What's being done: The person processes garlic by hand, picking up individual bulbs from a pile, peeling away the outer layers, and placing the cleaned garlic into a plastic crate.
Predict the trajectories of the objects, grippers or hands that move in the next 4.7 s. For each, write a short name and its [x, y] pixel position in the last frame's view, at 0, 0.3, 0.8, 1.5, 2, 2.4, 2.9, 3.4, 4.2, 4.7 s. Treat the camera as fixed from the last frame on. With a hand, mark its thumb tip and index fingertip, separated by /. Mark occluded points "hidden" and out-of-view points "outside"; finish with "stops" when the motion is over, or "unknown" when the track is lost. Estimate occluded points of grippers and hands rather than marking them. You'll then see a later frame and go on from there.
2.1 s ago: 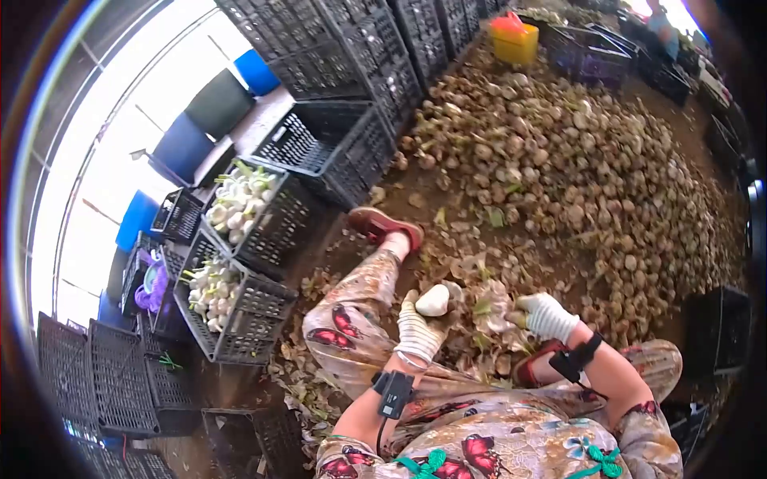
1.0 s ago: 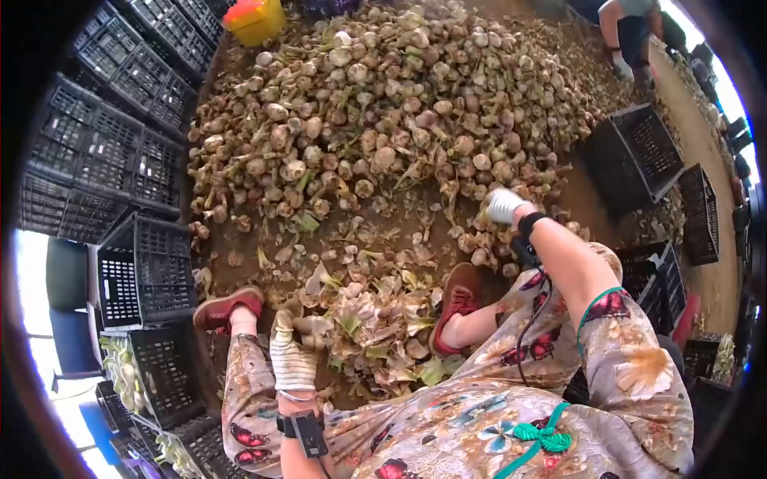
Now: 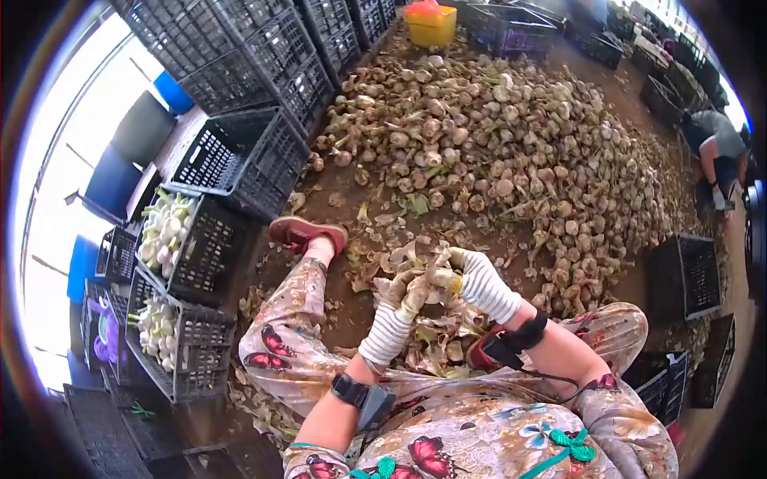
garlic bulb with green stem: [434, 285] [425, 300] [437, 299] [416, 288] [414, 288] [421, 291] [414, 283] [427, 292] [414, 285] [333, 295]
left hand: [423, 289]/[422, 271] [405, 291]/[425, 290] [426, 292]/[432, 282] [417, 284]/[415, 262] [428, 298]/[414, 272] [415, 309]/[420, 281] [424, 298]/[408, 264] [431, 304]/[424, 270] [394, 284]/[401, 271] [303, 286]/[320, 281]
right hand: [433, 273]/[430, 271] [435, 286]/[431, 286] [447, 280]/[443, 283] [438, 286]/[429, 280] [435, 288]/[429, 279] [454, 264]/[441, 263] [441, 279]/[432, 261] [436, 277]/[431, 273] [446, 280]/[444, 276] [455, 294]/[459, 287]

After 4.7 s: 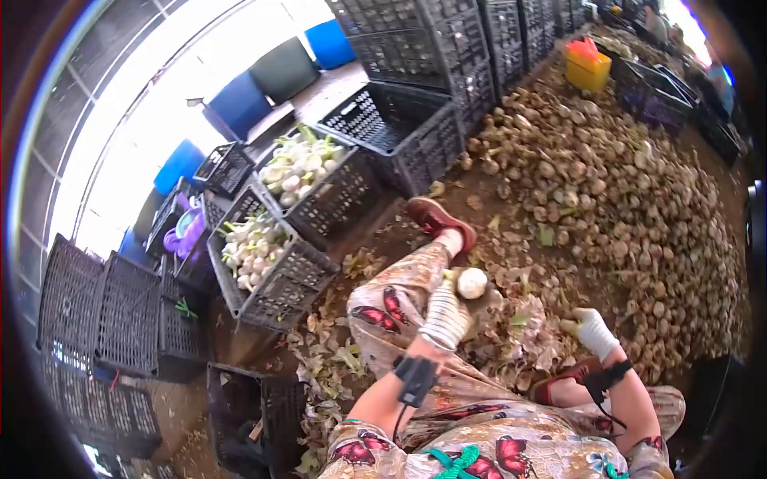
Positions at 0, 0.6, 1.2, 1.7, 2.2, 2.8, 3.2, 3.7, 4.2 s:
garlic bulb with green stem: hidden hidden hidden [588, 295] [553, 315] [545, 309] [547, 302] [549, 302] [536, 280]
left hand: [449, 265]/[466, 266] [488, 260]/[494, 252] [534, 275]/[539, 270] [580, 306]/[581, 281] [549, 313]/[553, 294] [549, 312]/[547, 292] [538, 294]/[554, 293] [547, 313]/[546, 287] [531, 292]/[532, 266]
right hand: [562, 324]/[566, 320] [633, 312]/[635, 315] [606, 362]/[605, 362] [602, 287]/[585, 294] [565, 311]/[557, 303] [564, 306]/[559, 298] [569, 304]/[556, 295] [566, 315]/[558, 305] [589, 294]/[584, 296]

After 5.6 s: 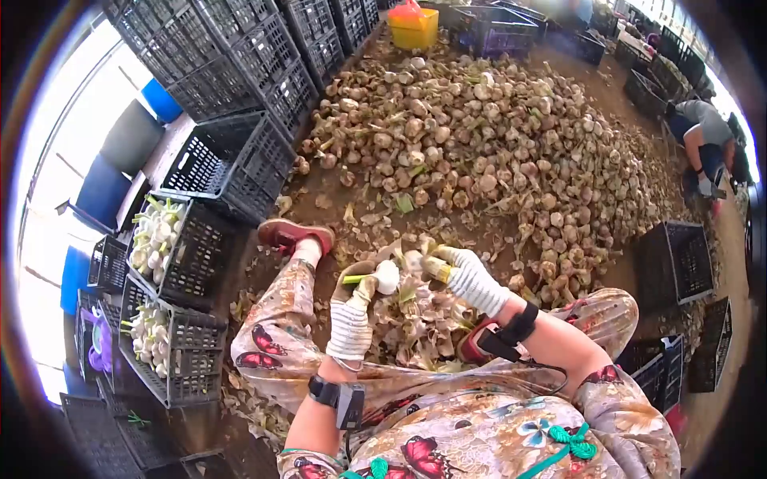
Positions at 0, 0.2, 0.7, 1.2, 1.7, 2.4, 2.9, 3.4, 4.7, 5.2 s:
garlic bulb with green stem: [385, 277] [386, 281] [391, 285] [392, 286] [347, 301] hidden hidden hidden hidden hidden
large garlic bulb with green stem: hidden hidden hidden hidden hidden hidden hidden hidden [386, 286] [373, 278]
left hand: [370, 278]/[371, 264] [370, 281]/[369, 263] [377, 282]/[375, 260] [372, 282]/[370, 266] [318, 296]/[333, 288] [327, 267]/[332, 262] [381, 263]/[382, 253] [392, 256]/[394, 250] [392, 296]/[376, 262] [391, 289]/[359, 259]
right hand: [426, 264]/[423, 263] [415, 271]/[413, 266] [407, 278]/[400, 278] [400, 288]/[399, 286] [426, 293]/[428, 297] [467, 268]/[470, 266] [547, 222]/[550, 209] [543, 206]/[542, 201] [407, 277]/[400, 269] [404, 289]/[395, 271]

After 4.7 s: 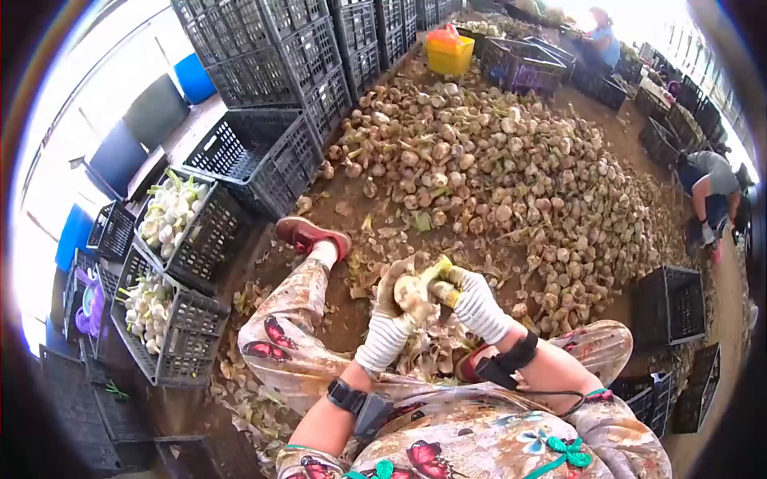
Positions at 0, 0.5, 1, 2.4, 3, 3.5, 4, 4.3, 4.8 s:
large garlic bulb with green stem: [413, 292] [402, 283] [427, 302] [424, 292] [416, 292] [396, 278] [389, 284] [390, 314] [347, 302]
left hand: [420, 301]/[406, 268] [417, 295]/[389, 264] [424, 316]/[419, 278] [430, 298]/[422, 274] [415, 283]/[413, 269] [370, 260]/[387, 253] [357, 260]/[379, 264] [364, 293]/[380, 294] [325, 289]/[334, 288]
right hand: [434, 286]/[427, 278] [431, 297]/[424, 279] [449, 267]/[448, 260] [439, 297]/[441, 285] [440, 287]/[436, 282] [437, 310]/[433, 301] [419, 289]/[414, 285] [432, 307]/[433, 302] [443, 313]/[445, 310]

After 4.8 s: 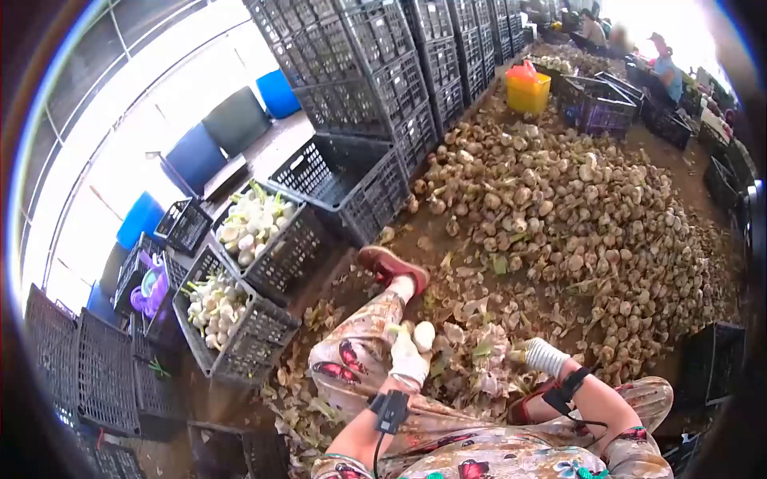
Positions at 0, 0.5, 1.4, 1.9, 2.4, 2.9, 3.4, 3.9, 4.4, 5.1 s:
large garlic bulb with green stem: [422, 336] [361, 167] hidden hidden hidden hidden hidden hidden hidden hidden
garlic bulb with green stem: hidden hidden [621, 297] [520, 297] [505, 335] [502, 331] [508, 330] [512, 325] [508, 326] [501, 322]
left hand: [404, 321]/[412, 321] [366, 241]/[384, 238] [503, 307]/[505, 303] [522, 301]/[518, 287] [502, 330]/[510, 319] [514, 339]/[505, 311] [500, 314]/[518, 318] [529, 344]/[510, 315] [520, 337]/[511, 309] [511, 331]/[502, 309]
right hand: [509, 357]/[510, 354] [544, 338]/[543, 343] [621, 293]/[623, 296] [539, 302]/[534, 284] [519, 326]/[513, 332] [516, 331]/[511, 322] [527, 325]/[526, 317] [526, 325]/[516, 326] [518, 334]/[515, 321] [530, 330]/[522, 313]

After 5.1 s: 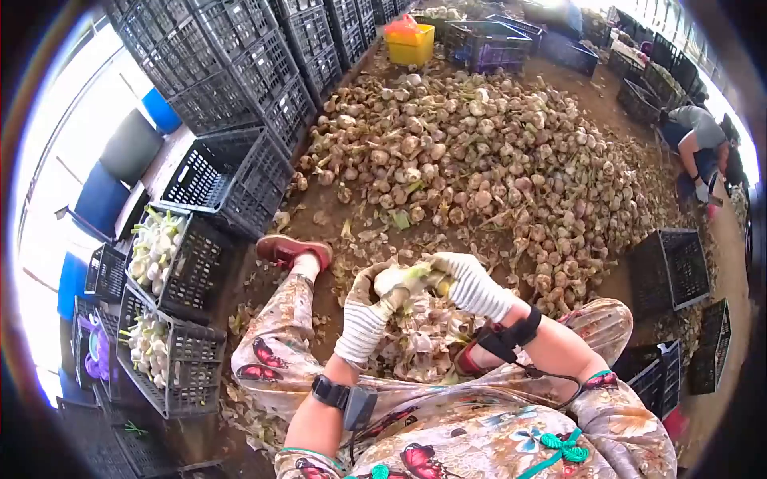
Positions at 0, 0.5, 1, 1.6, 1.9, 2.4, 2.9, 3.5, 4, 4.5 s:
garlic bulb with green stem: [392, 283] [399, 298] [387, 288] [389, 283] [360, 285] [140, 323] hidden hidden hidden hidden
garlic bulb with green stem: hidden hidden hidden hidden hidden hidden hidden [527, 244] [391, 279] [384, 296]
left hand: [404, 291]/[391, 268] [403, 301]/[402, 273] [390, 286]/[385, 274] [361, 278]/[372, 270] [338, 274]/[354, 266] [154, 339]/[161, 318] [327, 265]/[332, 258] [397, 262]/[393, 248] [408, 293]/[388, 268] [365, 285]/[390, 282]
right hand: [430, 283]/[415, 267] [428, 284]/[411, 248] [402, 292]/[401, 280] [405, 290]/[402, 284] [417, 295]/[416, 289] [427, 302]/[430, 296] [487, 278]/[495, 282] [526, 260]/[525, 258] [406, 267]/[398, 265] [403, 284]/[396, 280]

